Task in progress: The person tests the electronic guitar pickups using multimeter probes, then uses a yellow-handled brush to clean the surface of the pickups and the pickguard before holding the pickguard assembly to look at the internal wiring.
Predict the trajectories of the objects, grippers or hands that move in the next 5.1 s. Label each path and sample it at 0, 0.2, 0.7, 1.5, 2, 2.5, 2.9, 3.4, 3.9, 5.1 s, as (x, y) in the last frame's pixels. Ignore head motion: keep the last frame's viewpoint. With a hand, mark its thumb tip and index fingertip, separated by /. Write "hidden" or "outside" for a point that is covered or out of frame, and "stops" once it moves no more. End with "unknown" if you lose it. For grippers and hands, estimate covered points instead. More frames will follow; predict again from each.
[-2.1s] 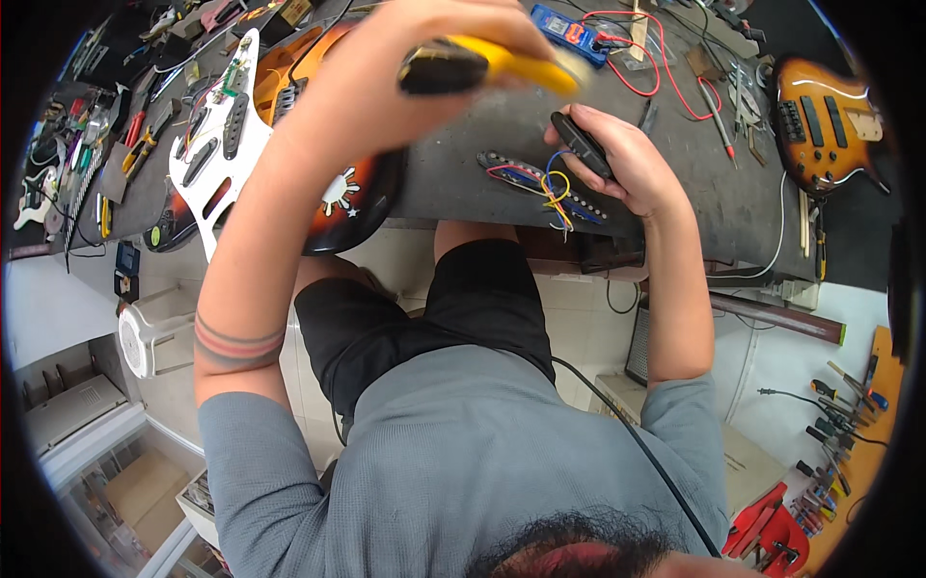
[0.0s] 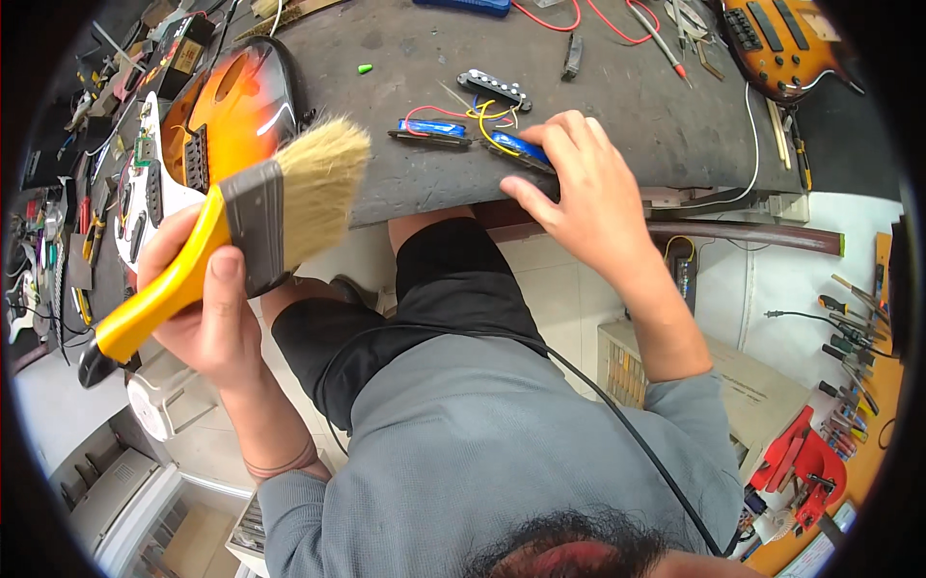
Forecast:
yellow-handled paint brush: (224, 231) (249, 82) (370, 88) (280, 83) (287, 82) (401, 70) (304, 63) (328, 120) (431, 184) (448, 194)
blue guitar pickup with yellow wire: (524, 152) (524, 133) (527, 123) (534, 130) (519, 132) (529, 129) (538, 127) (538, 128) hidden (540, 125)
left hand: (230, 257)/(191, 210) (243, 104)/(210, 58) (418, 110)/(449, 68) (308, 86)/(292, 52) (337, 82)/(314, 36) (490, 122)/(508, 76) (355, 73)/(347, 33) (384, 130)/(390, 84) (463, 177)/(483, 126) (501, 201)/(499, 163)
right hand: (524, 168)/(543, 139) (524, 151)/(539, 123) (521, 145)/(529, 113) (519, 136)/(531, 123) (526, 135)/(505, 113) (531, 133)/(514, 110) (536, 131)/(529, 122) (527, 136)/(518, 127) (546, 125)/(533, 116) (526, 143)/(545, 119)

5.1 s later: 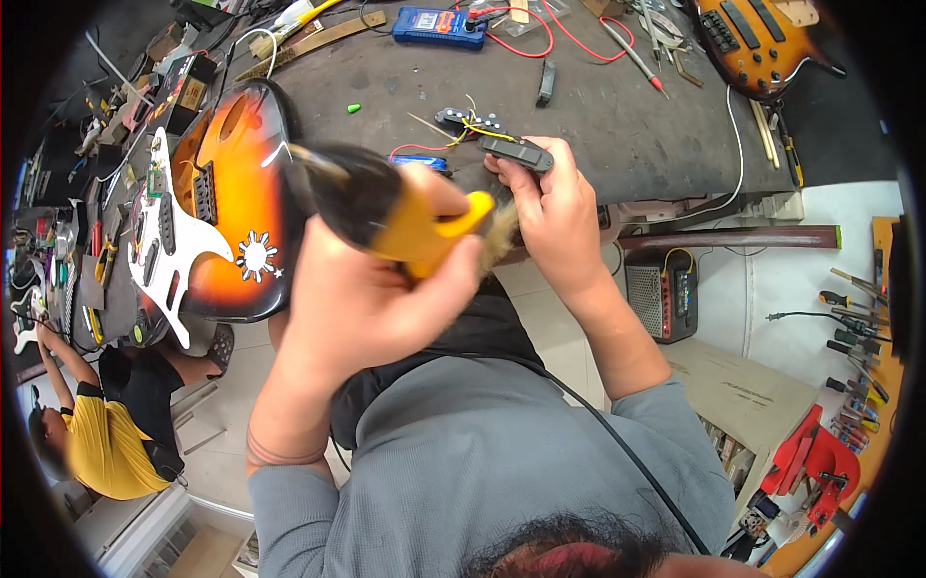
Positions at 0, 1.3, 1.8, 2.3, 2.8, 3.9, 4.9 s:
yellow-handled paint brush: (420, 224) (309, 170) (305, 224) (311, 187) (380, 122) (193, 214) (297, 203)
blue guitar pickup with yellow wire: (515, 152) (532, 160) (531, 146) (522, 143) (512, 149) hidden (524, 173)
blue guitar pickup with red wire: (420, 163) (420, 163) (420, 163) (420, 163) (420, 163) (420, 163) (435, 204)
left hand: (469, 227)/(462, 193) (377, 158)/(363, 130) (348, 206)/(329, 180) (349, 174)/(328, 138) (421, 148)/(444, 99) (193, 194)/(170, 162) (349, 226)/(327, 158)
right hand: (504, 169)/(520, 145) (522, 168)/(521, 155) (526, 149)/(517, 135) (513, 157)/(514, 124) (505, 163)/(501, 137) (465, 186)/(471, 158) (459, 214)/(464, 182)

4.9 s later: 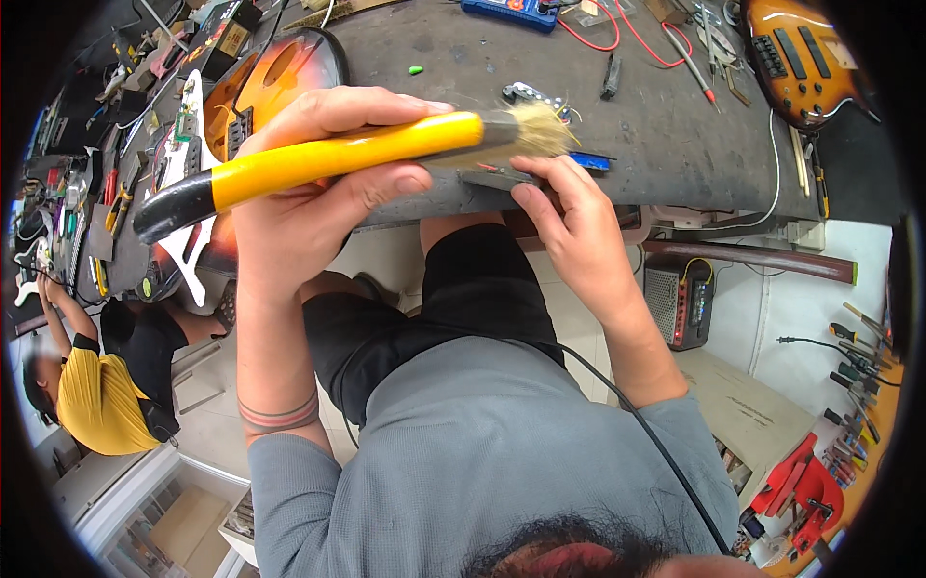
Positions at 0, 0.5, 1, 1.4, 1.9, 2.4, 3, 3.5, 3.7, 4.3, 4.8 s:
yellow-handled paint brush: (369, 150) (378, 108) (451, 147) (430, 141) (310, 148) (405, 175) (389, 211) (474, 289) (323, 181) (315, 159) (352, 143)
blue guitar pickup with red wire: (499, 178) (497, 176) (510, 176) (521, 175) (524, 175) (525, 174) (521, 169) (525, 169) (527, 169) (514, 164) (511, 163)
left hand: (424, 185)/(412, 107) (439, 138)/(414, 71) (479, 171)/(477, 126) (451, 168)/(461, 127) (362, 159)/(347, 120) (472, 199)/(456, 139) (425, 220)/(432, 172) (481, 243)/(497, 195) (372, 171)/(364, 142) (347, 157)/(326, 120) (405, 162)/(406, 116)
right hand: (518, 192)/(525, 162) (514, 185)/(504, 162) (526, 183)/(512, 163) (540, 182)/(526, 157) (547, 179)/(532, 158) (533, 188)/(526, 157) (529, 182)/(520, 156) (522, 181)/(517, 154) (532, 176)/(527, 153) (528, 179)/(515, 135) (519, 176)/(512, 146)

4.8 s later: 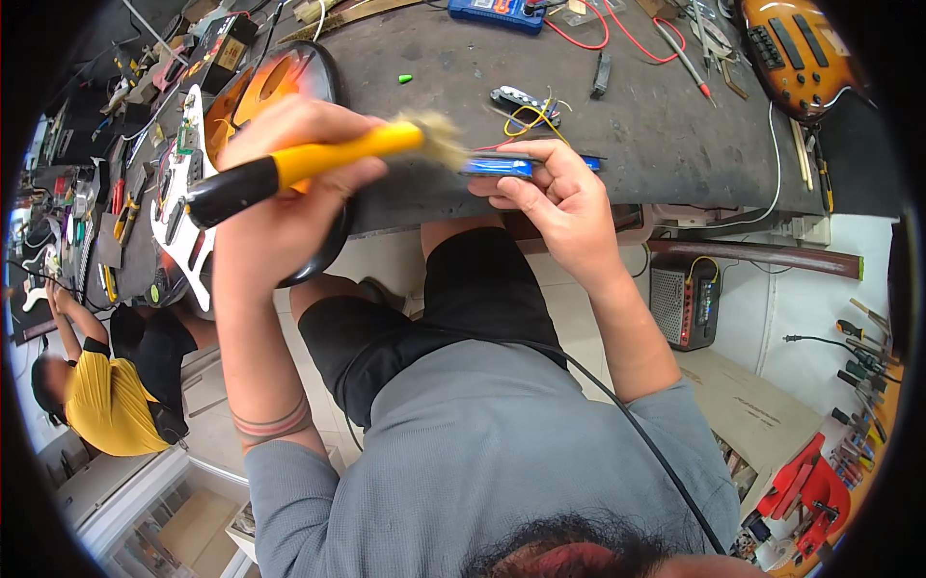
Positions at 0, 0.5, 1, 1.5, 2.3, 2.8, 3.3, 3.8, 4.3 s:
yellow-handled paint brush: (336, 155) (348, 157) (271, 179) (268, 197) (290, 196) (328, 183) (427, 230) (409, 188) (382, 223)
blue guitar pickup with red wire: (499, 166) (504, 161) (513, 151) (515, 155) (515, 145) (519, 143) (529, 150) (512, 157) (518, 164)
left hand: (388, 170)/(385, 127) (427, 170)/(415, 119) (293, 171)/(266, 144) (300, 193)/(269, 161) (338, 161)/(321, 141) (361, 179)/(333, 132) (470, 193)/(451, 187) (467, 156)/(449, 163) (443, 183)/(424, 190)
right hand: (508, 179)/(501, 149) (513, 169)/(505, 141) (528, 161)/(517, 133) (524, 165)/(525, 146) (539, 141)/(529, 138) (545, 135)/(513, 113) (552, 143)/(515, 117) (537, 161)/(505, 135) (533, 158)/(506, 134)

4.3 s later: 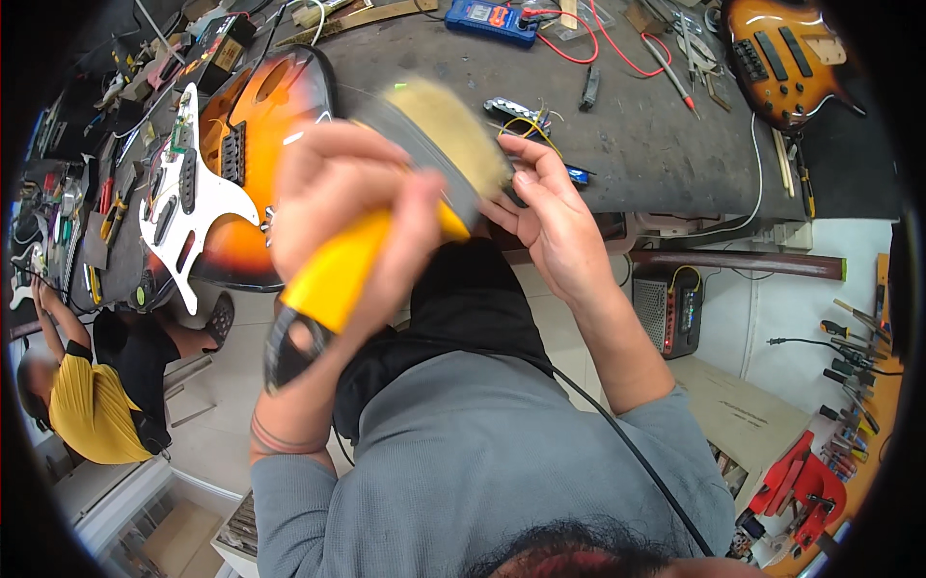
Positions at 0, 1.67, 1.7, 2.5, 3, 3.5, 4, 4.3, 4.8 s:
yellow-handled paint brush: (383, 224) (386, 229) (394, 230) (366, 222) (411, 314) (428, 317) (369, 296) (432, 332) (393, 319)
blue guitar pickup with red wire: (511, 173) (507, 180) (506, 182) (501, 172) (492, 165) (488, 165) (491, 168) stops
left hand: (444, 187)/(427, 193) (434, 250)/(440, 250) (439, 238)/(445, 237) (429, 215)/(431, 211) (445, 304)/(451, 297) (456, 299)/(461, 298) (404, 276)/(405, 268) (472, 320)/(476, 319) (438, 314)/(440, 307)

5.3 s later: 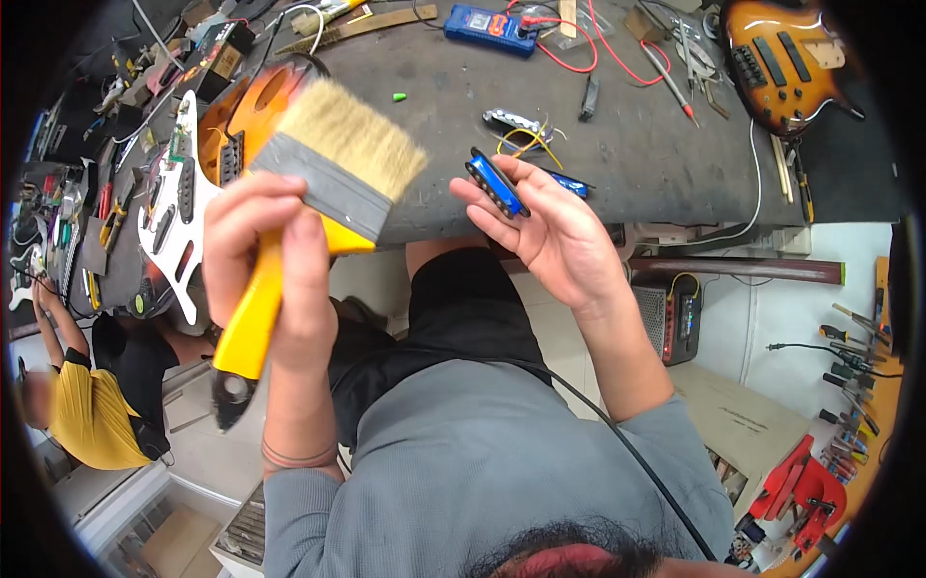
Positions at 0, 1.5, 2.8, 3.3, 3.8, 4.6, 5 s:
yellow-handled paint brush: (301, 231) (274, 234) (333, 394) (306, 406) (319, 403) (310, 414) (251, 149)
blue guitar pickup with red wire: (496, 184) (498, 183) (498, 176) (506, 183) (520, 190) (492, 209) (483, 185)
left hand: (296, 220)/(280, 201) (290, 187)/(277, 177) (354, 392)/(340, 393) (329, 402)/(315, 404) (339, 398)/(326, 399) (322, 425)/(282, 413) (326, 152)/(291, 91)
right hand: (526, 181)/(494, 162) (527, 187)/(490, 168) (503, 183)/(502, 158) (506, 186)/(512, 165) (522, 207)/(526, 181) (516, 219)/(512, 190) (514, 198)/(507, 183)

